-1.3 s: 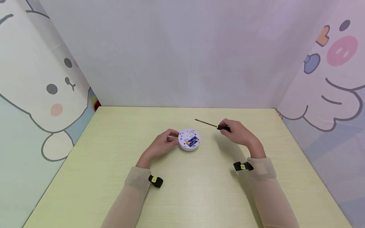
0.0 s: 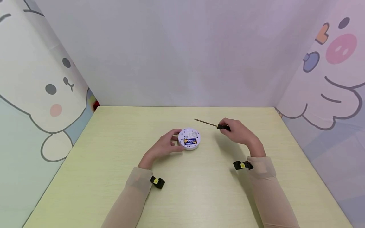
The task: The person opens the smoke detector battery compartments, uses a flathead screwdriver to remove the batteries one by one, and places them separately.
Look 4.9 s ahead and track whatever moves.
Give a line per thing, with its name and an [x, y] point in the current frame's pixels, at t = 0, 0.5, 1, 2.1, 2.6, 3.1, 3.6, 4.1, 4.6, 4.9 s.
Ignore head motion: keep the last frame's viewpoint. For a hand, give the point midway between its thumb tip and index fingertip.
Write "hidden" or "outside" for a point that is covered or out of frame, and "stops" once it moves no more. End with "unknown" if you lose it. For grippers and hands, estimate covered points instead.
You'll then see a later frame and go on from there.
black-handled screwdriver: [217, 126] [217, 126] [218, 124] [218, 132] [215, 134] [210, 133] [207, 133] [213, 132] [217, 135] [218, 138]
right hand: [221, 129] [221, 129] [222, 128] [225, 135] [221, 137] [219, 133] [217, 132] [220, 133] [225, 139] [224, 141]

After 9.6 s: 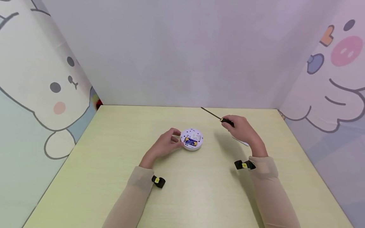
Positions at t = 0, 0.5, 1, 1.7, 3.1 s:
blue and gold battery: [190, 143] [189, 142] [187, 140] [187, 138] [189, 134]

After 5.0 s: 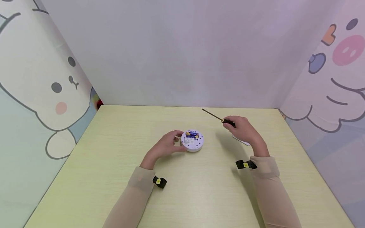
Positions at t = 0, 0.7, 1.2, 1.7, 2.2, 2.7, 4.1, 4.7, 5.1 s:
black-handled screwdriver: [222, 120] [221, 120] [220, 121] [220, 121] [218, 125] [218, 129] [210, 127] [216, 128] [219, 131]
right hand: [225, 125] [224, 125] [223, 126] [224, 126] [224, 129] [223, 132] [217, 128] [222, 132] [226, 135]

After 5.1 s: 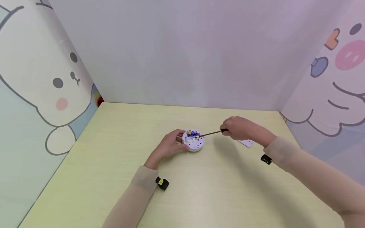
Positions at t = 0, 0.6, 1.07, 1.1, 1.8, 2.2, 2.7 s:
black-handled screwdriver: [220, 131] [221, 136] [220, 139] stops
right hand: [227, 135] [228, 141] [227, 144] [227, 144] [222, 146] stops

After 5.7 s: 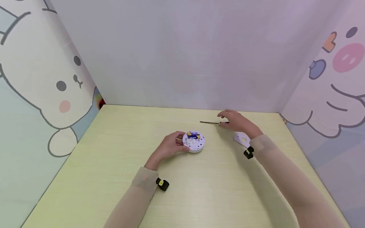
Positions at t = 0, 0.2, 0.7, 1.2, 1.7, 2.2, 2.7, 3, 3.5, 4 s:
right hand: [220, 121] [216, 123] [202, 130] [196, 136] [196, 139] [196, 139] [197, 139] [199, 139] [201, 137] unknown

